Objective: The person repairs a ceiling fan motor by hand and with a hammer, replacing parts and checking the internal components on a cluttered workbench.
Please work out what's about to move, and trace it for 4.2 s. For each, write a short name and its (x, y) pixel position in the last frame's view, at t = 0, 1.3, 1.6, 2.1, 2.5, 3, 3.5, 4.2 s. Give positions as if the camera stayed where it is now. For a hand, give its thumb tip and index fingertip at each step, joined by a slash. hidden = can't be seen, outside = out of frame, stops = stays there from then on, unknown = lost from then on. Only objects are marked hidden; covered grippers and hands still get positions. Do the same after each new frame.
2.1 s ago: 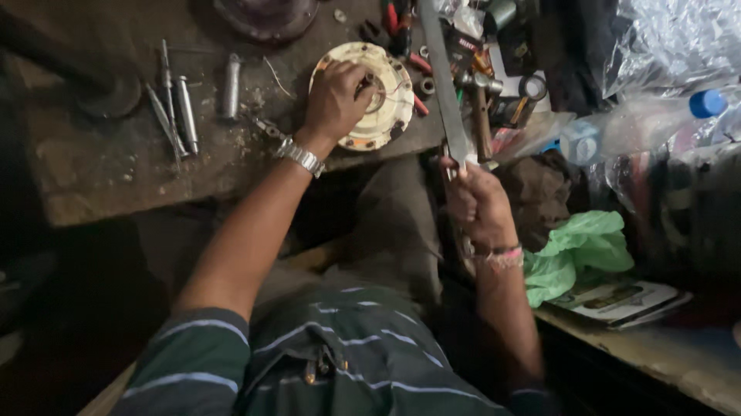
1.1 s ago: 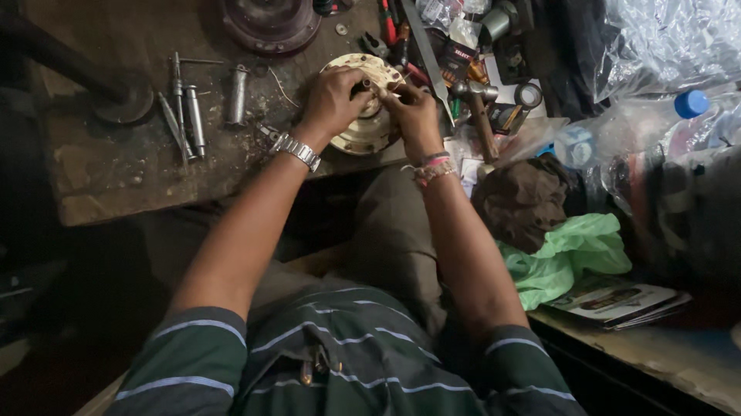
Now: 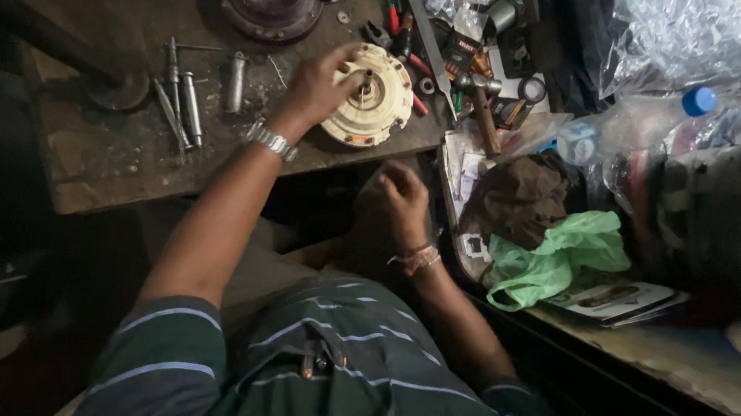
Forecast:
left hand: (357, 79)/(356, 53) (351, 145)/(350, 139) (355, 147)/(354, 138) (352, 148)/(318, 107) (354, 151)/(321, 108) (352, 152)/(322, 109) (351, 151)/(319, 108) (369, 84)/(370, 75)
right hand: (381, 178)/(387, 163) (370, 146)/(375, 145) (373, 143)/(381, 141) (369, 77)/(366, 74) (370, 70)/(376, 68) (363, 65)/(405, 89) (364, 204)/(370, 223) (363, 206)/(376, 215)

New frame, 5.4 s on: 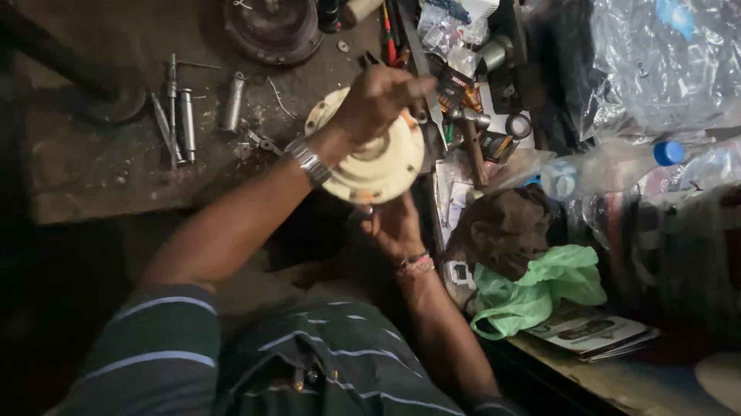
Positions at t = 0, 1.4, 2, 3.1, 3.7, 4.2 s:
cream round ceiling fan motor: (365, 144) (415, 180) (385, 156) (366, 150) (361, 135) (359, 148)
wooden-handled ball-peen hammer: (471, 141) hidden (490, 140) (434, 267) (449, 233) (480, 145)
left hand: (423, 89)/(415, 114) outside/(522, 89) outside/(454, 72) outside/(431, 66) outside/(412, 58) outside/(411, 52)
right hand: (404, 185)/(372, 180) (341, 224)/(326, 233) (479, 144)/(481, 130) (401, 269)/(397, 251) (426, 234)/(426, 215) (472, 154)/(487, 148)

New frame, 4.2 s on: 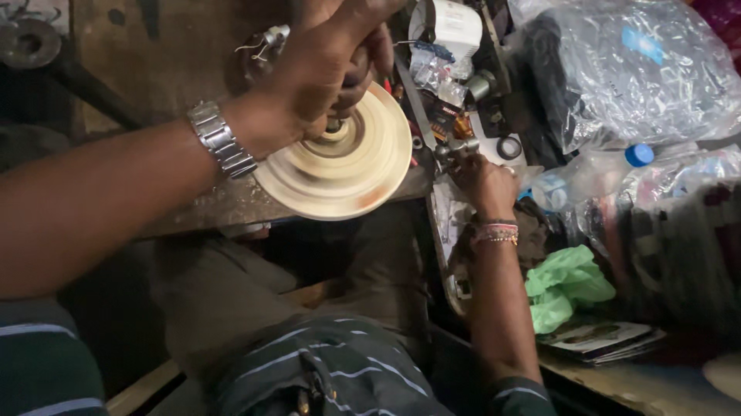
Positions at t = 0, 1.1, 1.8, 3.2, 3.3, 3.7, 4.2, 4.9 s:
cream round ceiling fan motor: (332, 146) (413, 183) (358, 158) (334, 157) (333, 150) stops
left hand: outside/(372, 65) outside/(461, 59) outside/(417, 79) (372, 4)/(374, 80) (367, 6)/(371, 78) (364, 13)/(366, 76) (386, 46)/(370, 98) (382, 44)/(368, 94)
right hand: (457, 166)/(471, 160) (349, 185)/(345, 174) (460, 156)/(473, 154) (456, 180)/(449, 176) (450, 190)/(445, 174) (474, 167)/(478, 161) (388, 212)/(386, 199) (410, 205)/(412, 196)

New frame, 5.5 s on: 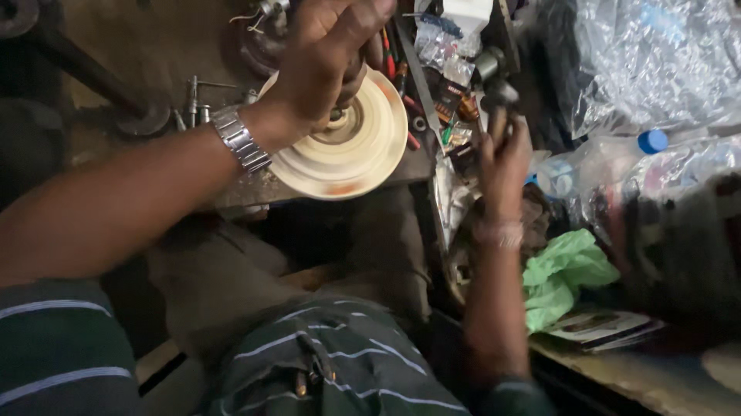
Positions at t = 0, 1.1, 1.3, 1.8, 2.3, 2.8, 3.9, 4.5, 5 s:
cream round ceiling fan motor: (335, 129) (336, 133) (334, 139) (344, 147) (345, 157) (344, 146) (348, 149) (351, 146) (354, 149)
wooden-handled ball-peen hammer: (499, 110) (472, 145) (473, 147) (487, 158) stops
black-handled screwdriver: hidden hidden (401, 87) (401, 87) (401, 87) (401, 87) (390, 82) (448, 55) (422, 59)
left hand: (377, 10)/(366, 67) outside/(360, 59) (375, 16)/(362, 82) (393, 63)/(378, 106) (381, 104)/(379, 125) (381, 110)/(374, 131) (354, 191)/(318, 127) (336, 176)/(309, 134) (320, 160)/(306, 132)
right hand: (482, 133)/(498, 124) (467, 165)/(478, 146) (473, 158)/(478, 147) (412, 180)/(389, 174) (383, 205)/(356, 201) (364, 217)/(359, 208) (383, 111)/(382, 91) (471, 55)/(469, 42) (445, 50)/(422, 61)

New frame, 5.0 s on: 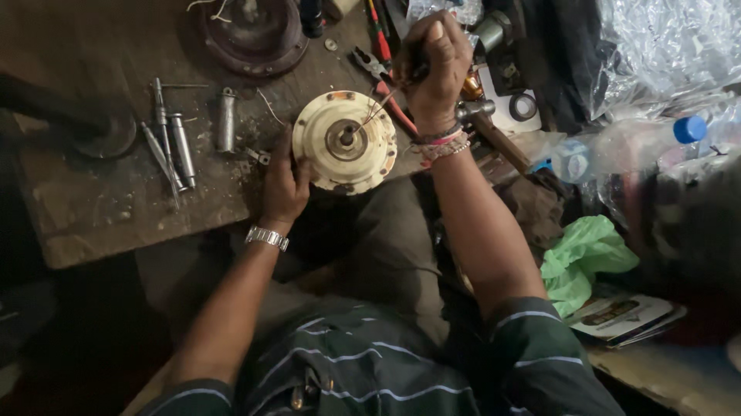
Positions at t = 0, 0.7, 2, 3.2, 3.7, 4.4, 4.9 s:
black-handled screwdriver: (417, 72) (414, 80) (398, 80) (402, 11) (438, 107) (408, 102) (394, 87)
left hand: (308, 159)/(290, 128) (302, 156)/(297, 132) (323, 169)/(297, 130) (321, 162)/(301, 127) (327, 172)/(284, 130) (348, 191)/(299, 122) (346, 190)/(296, 120)
right hand: (442, 30)/(415, 42) (443, 48)/(414, 59) (424, 52)/(398, 70) outside/(433, 21) (467, 70)/(456, 88) (450, 58)/(441, 74) (433, 49)/(417, 68)

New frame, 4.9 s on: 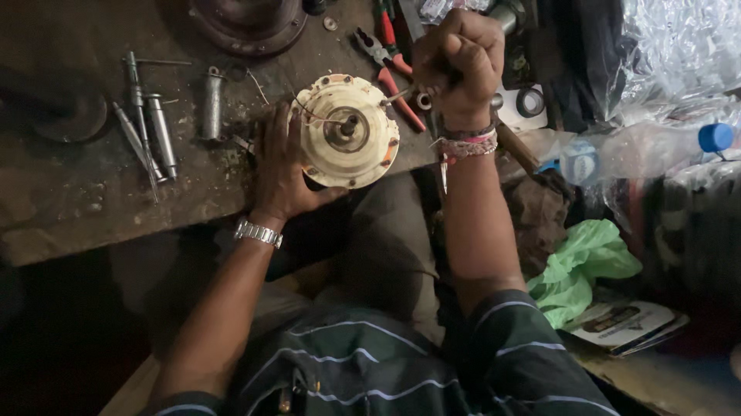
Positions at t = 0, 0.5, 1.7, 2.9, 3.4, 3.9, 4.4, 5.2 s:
cream round ceiling fan motor: (345, 131) (344, 127) (341, 126) (345, 124) (339, 112) (343, 119) (345, 130) (349, 138)
black-handled screwdriver: (434, 83) (428, 71) (464, 86) (430, 75) (430, 39) (427, 48) (477, 80) (423, 75)
left hand: (347, 189)/(297, 110) (348, 185)/(299, 108) (335, 170)/(276, 115) (346, 181)/(292, 106) (347, 176)/(295, 100) (350, 171)/(300, 104) (343, 179)/(296, 113) (408, 92)/(392, 103)
right hand: (463, 39)/(439, 60) (443, 32)/(438, 54) (514, 34)/(486, 61) (441, 69)/(431, 77) (451, 17)/(441, 34) outside/(427, 8) (464, 81)/(475, 61) (381, 218)/(378, 207)

